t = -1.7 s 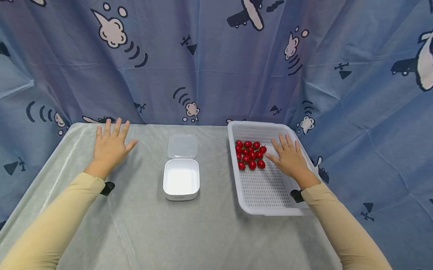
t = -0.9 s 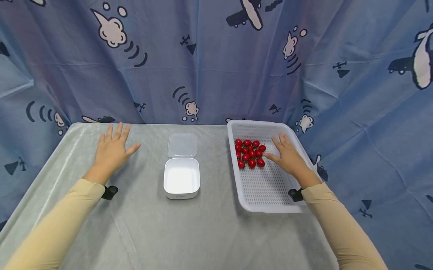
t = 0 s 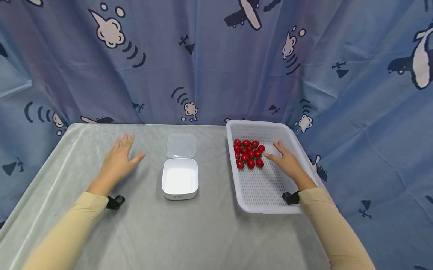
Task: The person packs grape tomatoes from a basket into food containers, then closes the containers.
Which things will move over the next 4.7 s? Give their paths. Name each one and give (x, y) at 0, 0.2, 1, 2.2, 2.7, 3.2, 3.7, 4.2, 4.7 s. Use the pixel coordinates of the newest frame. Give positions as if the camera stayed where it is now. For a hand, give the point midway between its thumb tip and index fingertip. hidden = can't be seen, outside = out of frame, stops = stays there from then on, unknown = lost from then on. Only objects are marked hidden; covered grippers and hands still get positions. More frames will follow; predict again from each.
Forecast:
left hand: (147, 143) (149, 144) (152, 149) (168, 157) (173, 160) stops
right hand: (276, 147) (276, 148) (275, 146) (271, 150) (271, 152) (271, 155) (268, 156) stops

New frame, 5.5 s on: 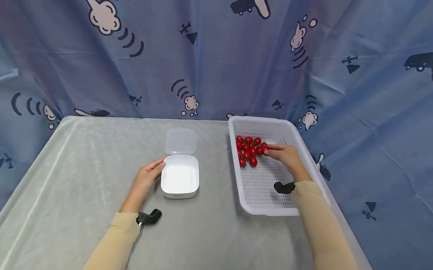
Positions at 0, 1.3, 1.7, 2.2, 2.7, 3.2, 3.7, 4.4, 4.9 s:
red grape tomato: (264, 151) (249, 145) (241, 144) (227, 148) (214, 153) (205, 155) (197, 157) (183, 160) (175, 165)
right hand: (273, 147) (259, 141) (249, 141) (236, 146) (223, 151) (213, 153) (206, 156) (190, 159) (182, 164)

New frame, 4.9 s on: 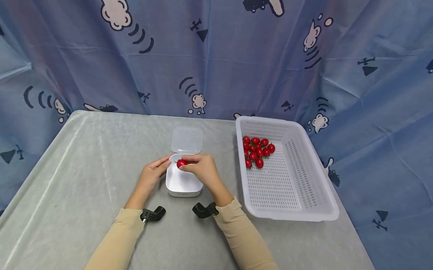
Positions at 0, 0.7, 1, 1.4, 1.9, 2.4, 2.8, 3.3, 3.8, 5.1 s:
red grape tomato: (181, 164) (179, 164) (179, 165) (178, 167) (175, 169) stops
right hand: (188, 163) (185, 162) (185, 164) (183, 167) (182, 169) (182, 170) (183, 165) (189, 154) (211, 142) (269, 145)

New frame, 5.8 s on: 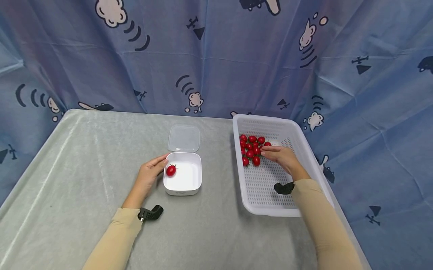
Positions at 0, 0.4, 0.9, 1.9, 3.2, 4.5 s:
red grape tomato: (256, 161) (256, 161) (256, 161) (255, 150) (227, 139) (198, 145)
right hand: (268, 150) (266, 153) (263, 156) (263, 146) (235, 137) (207, 142)

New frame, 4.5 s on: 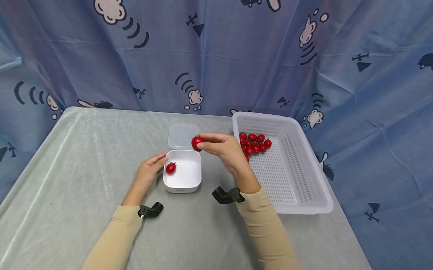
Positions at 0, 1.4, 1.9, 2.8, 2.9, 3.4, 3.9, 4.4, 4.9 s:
red grape tomato: (198, 143) (179, 159) (179, 160) (181, 160) (181, 160) stops
right hand: (206, 140) (184, 158) (185, 160) (185, 160) (185, 159) (193, 138) (226, 120) (256, 123) (258, 137)

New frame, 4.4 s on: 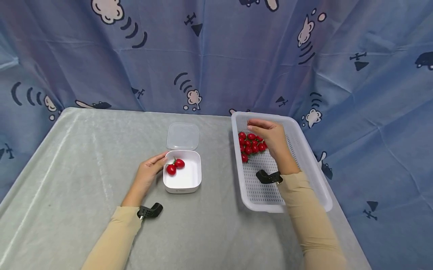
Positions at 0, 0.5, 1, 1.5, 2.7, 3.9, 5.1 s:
red grape tomato: (245, 159) (245, 159) (245, 159) (245, 159) (245, 139) (200, 144) (174, 160)
right hand: (255, 123) (257, 137) (252, 149) (251, 153) (252, 137) (209, 143) (181, 160)

